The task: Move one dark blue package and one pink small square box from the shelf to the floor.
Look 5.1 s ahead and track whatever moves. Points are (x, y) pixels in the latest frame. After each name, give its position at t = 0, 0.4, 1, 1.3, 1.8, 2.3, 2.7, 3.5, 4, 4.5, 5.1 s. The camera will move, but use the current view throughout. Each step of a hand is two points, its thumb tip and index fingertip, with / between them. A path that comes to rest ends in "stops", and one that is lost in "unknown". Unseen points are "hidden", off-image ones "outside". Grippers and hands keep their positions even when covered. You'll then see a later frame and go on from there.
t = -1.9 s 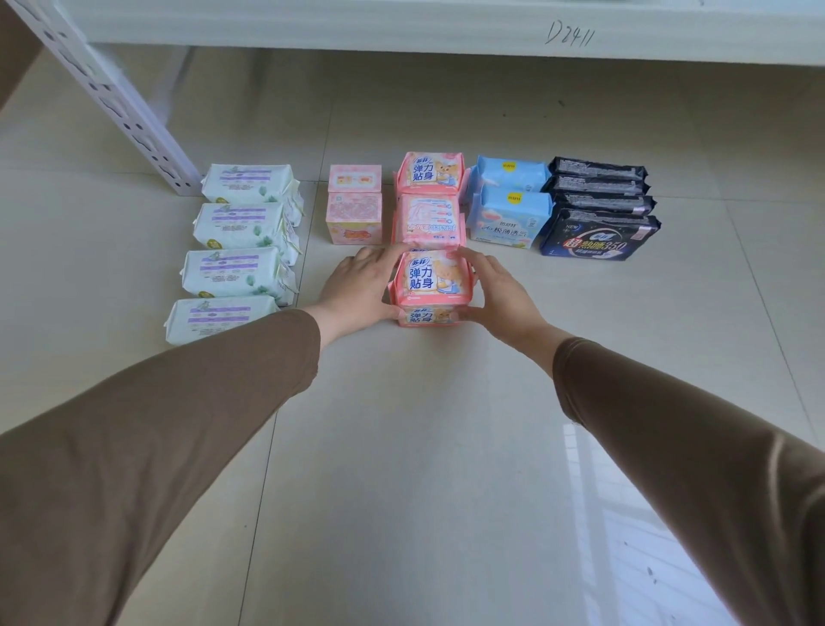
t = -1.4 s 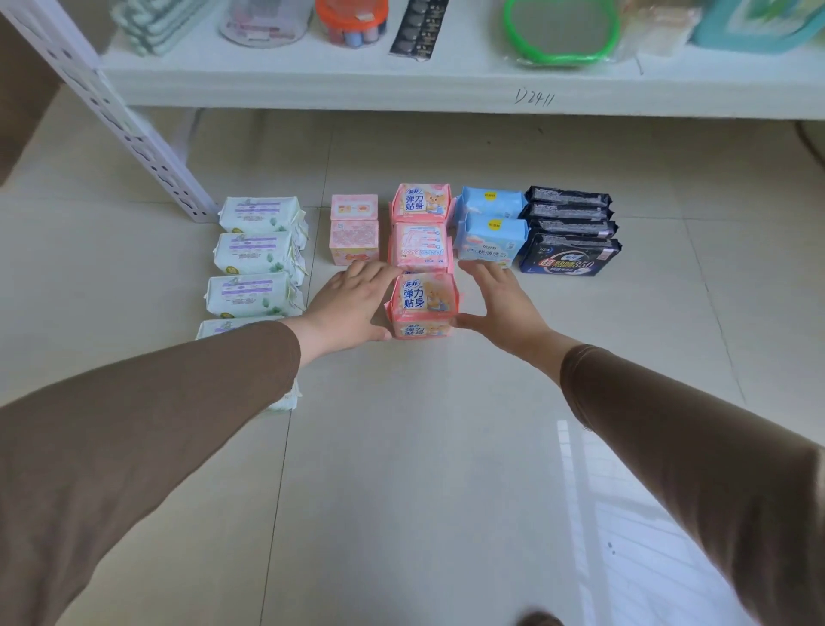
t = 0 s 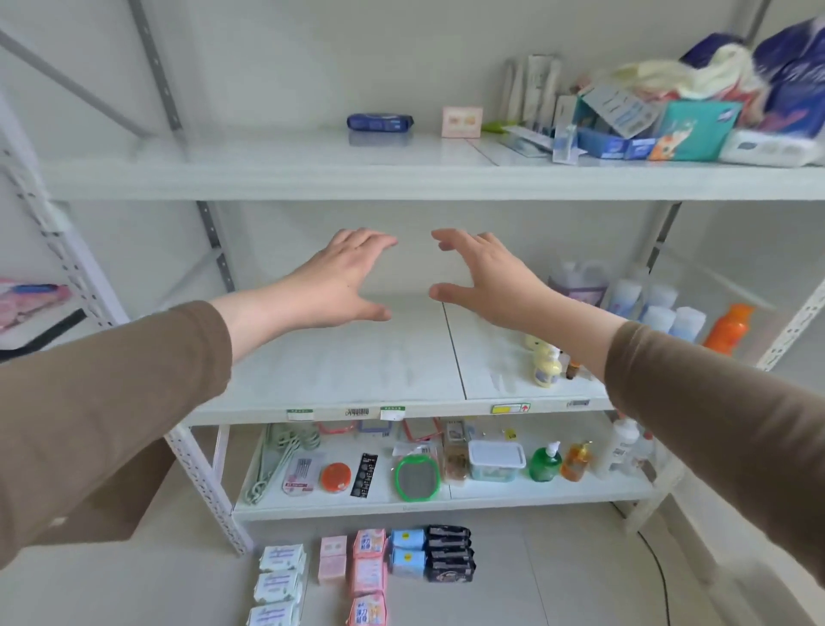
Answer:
dark blue pad package: (379, 123) (379, 123) (379, 123) (379, 123) (379, 123) (382, 122) (389, 117) (388, 103) (404, 105) (419, 171) (392, 412)
small pink square box: (462, 123) (462, 123) (462, 123) (462, 123) (462, 123) (462, 120) (466, 111) (457, 121) (489, 120) (522, 185) (488, 410)
left hand: (393, 312)/(394, 236) (410, 169)/(402, 120) (404, 90)/(392, 63) (392, 92)/(380, 72) (379, 104)/(374, 96) (380, 115)/(365, 99) (391, 126)/(373, 115) (372, 103)/(368, 93) (382, 105)/(376, 92) (390, 174)/(385, 153) (369, 418)/(369, 395)
right hand: (432, 286)/(437, 231) (444, 148)/(452, 124) (461, 76)/(465, 65) (454, 72)/(459, 67) (460, 91)/(462, 90) (457, 100)/(458, 91) (460, 108)/(463, 105) (465, 123)/(465, 106) (500, 119)/(493, 109) (543, 183)/(525, 156) (502, 423)/(491, 385)

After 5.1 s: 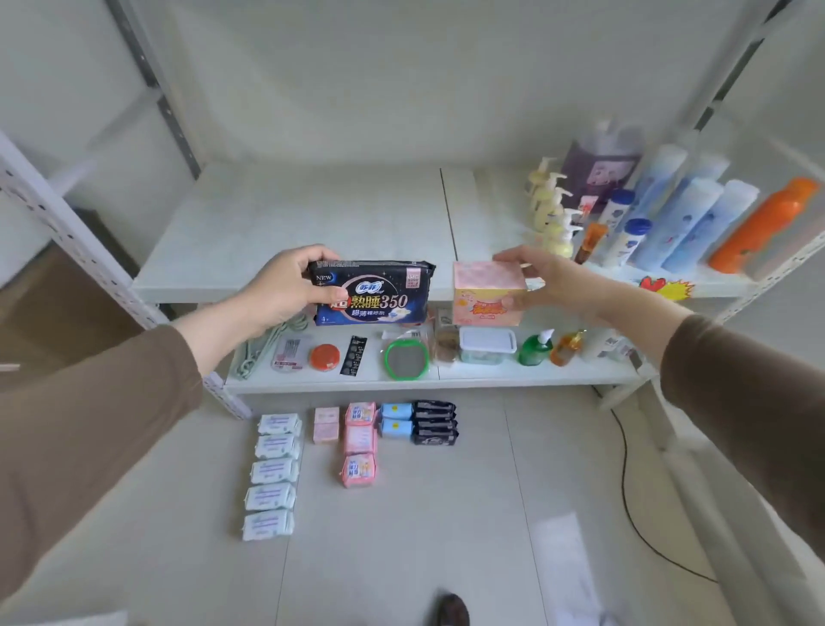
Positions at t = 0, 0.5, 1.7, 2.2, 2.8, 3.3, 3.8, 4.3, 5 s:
dark blue pad package: (371, 292) (373, 399) (429, 456) (436, 450) stops
small pink square box: (489, 293) (446, 396) (453, 478) (456, 480) (449, 479) (427, 469) (369, 453) (321, 453) (323, 458)
left hand: (345, 298)/(344, 272) (353, 407)/(353, 387) (417, 458)/(420, 447) (423, 449)/(426, 440) (417, 449)/(417, 439) (405, 451)/(405, 444) (342, 456)/(345, 448) (310, 475)/(303, 454) (316, 472)/(311, 453)
right hand: (505, 308)/(496, 263) (457, 410)/(452, 377) (459, 490)/(458, 469) (462, 491)/(461, 470) (455, 490)/(455, 468) (433, 479)/(432, 458) (374, 462)/(373, 441) (326, 462)/(324, 439) (331, 460)/(331, 444)

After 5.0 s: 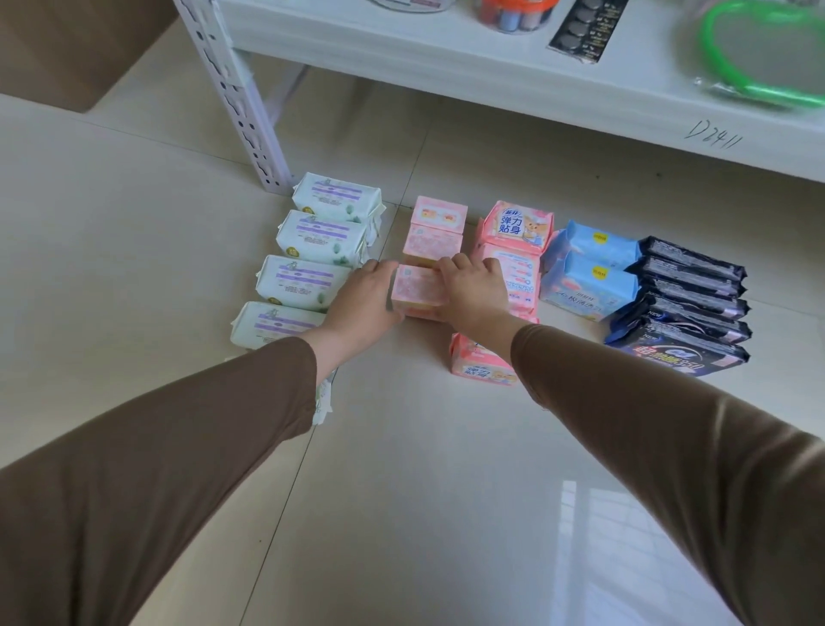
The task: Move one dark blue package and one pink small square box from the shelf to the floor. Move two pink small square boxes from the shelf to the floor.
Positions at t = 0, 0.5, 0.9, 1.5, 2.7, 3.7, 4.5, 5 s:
left hand: (401, 313)/(397, 270) (392, 317)/(393, 275) (395, 317)/(396, 272) (411, 314)/(419, 251) unknown
right hand: (435, 302)/(442, 270) (449, 297)/(447, 265) (449, 297)/(445, 265) (496, 305)/(507, 243) unknown

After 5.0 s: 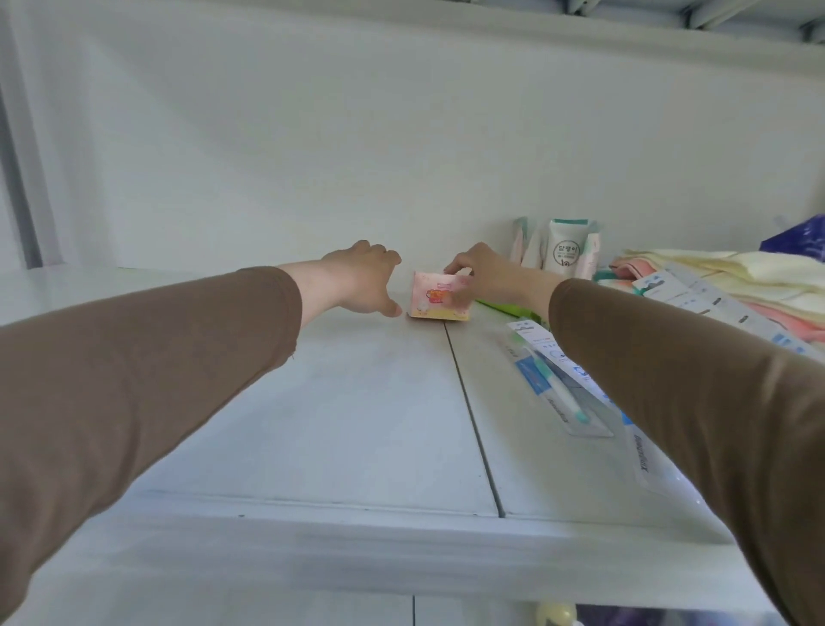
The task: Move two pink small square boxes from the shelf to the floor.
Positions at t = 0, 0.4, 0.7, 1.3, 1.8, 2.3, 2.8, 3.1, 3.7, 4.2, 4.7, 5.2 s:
small pink square box: (440, 296) (429, 310) (429, 332) (437, 574) outside outside outside outside outside outside outside outside
left hand: (400, 307)/(394, 255) (389, 336)/(389, 269) (372, 371)/(370, 293) outside/(276, 443) unknown
right hand: (444, 300)/(447, 278) (441, 319)/(446, 285) (448, 348)/(447, 296) outside/(473, 463) unknown

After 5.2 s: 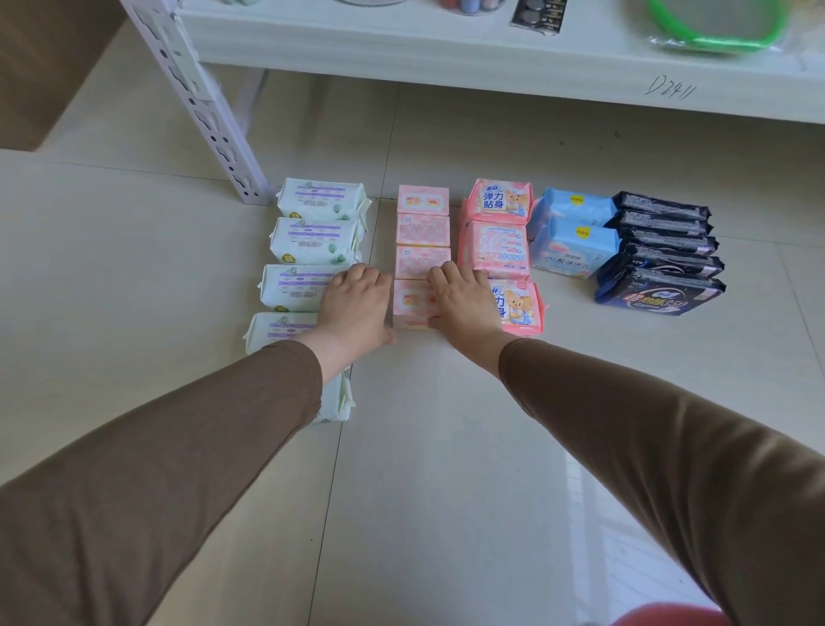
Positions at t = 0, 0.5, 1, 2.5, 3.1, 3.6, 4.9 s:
green wet wipes pack: (334, 399) (334, 399) (334, 399) (334, 399) (334, 399) (277, 403) (359, 409)
green wet wipes pack: (281, 332) (281, 332) (281, 332) (281, 332) (281, 332) (281, 332) (305, 349)
left hand: (398, 334)/(385, 275) (400, 334)/(387, 272) (406, 323)/(393, 251) (266, 401)/(241, 316) (258, 429)/(232, 351) (259, 428)/(234, 350) (291, 382)/(285, 316)
right hand: (432, 318)/(437, 281) (416, 319)/(433, 280) (429, 305)/(443, 256) (321, 412)/(328, 324) (312, 437)/(305, 362) (302, 434)/(302, 373) (386, 443)/(370, 375)

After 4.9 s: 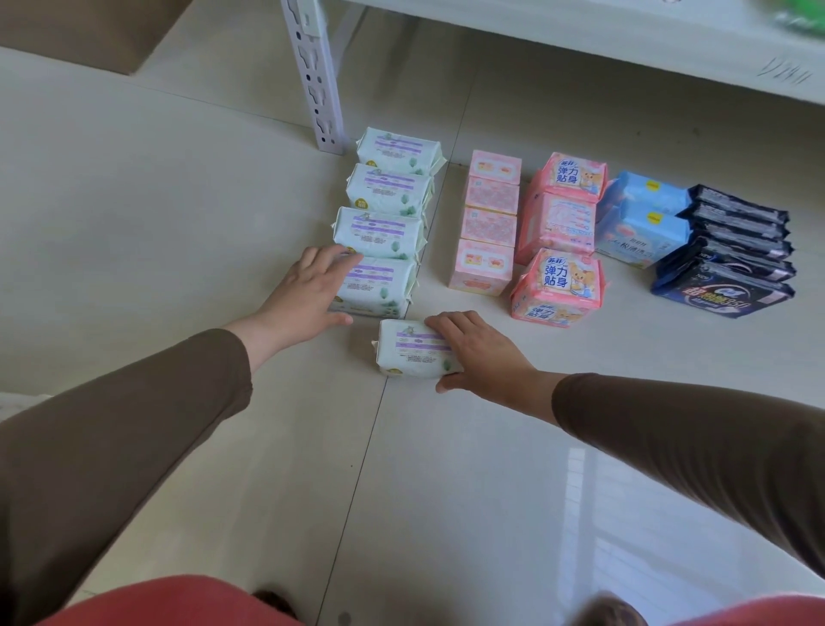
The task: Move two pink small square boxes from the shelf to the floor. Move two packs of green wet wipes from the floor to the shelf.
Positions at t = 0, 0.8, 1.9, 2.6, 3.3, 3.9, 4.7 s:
green wet wipes pack: (419, 348) (439, 347) outside hidden hidden hidden hidden
right hand: (435, 387)/(429, 321) (459, 374)/(451, 315) unknown

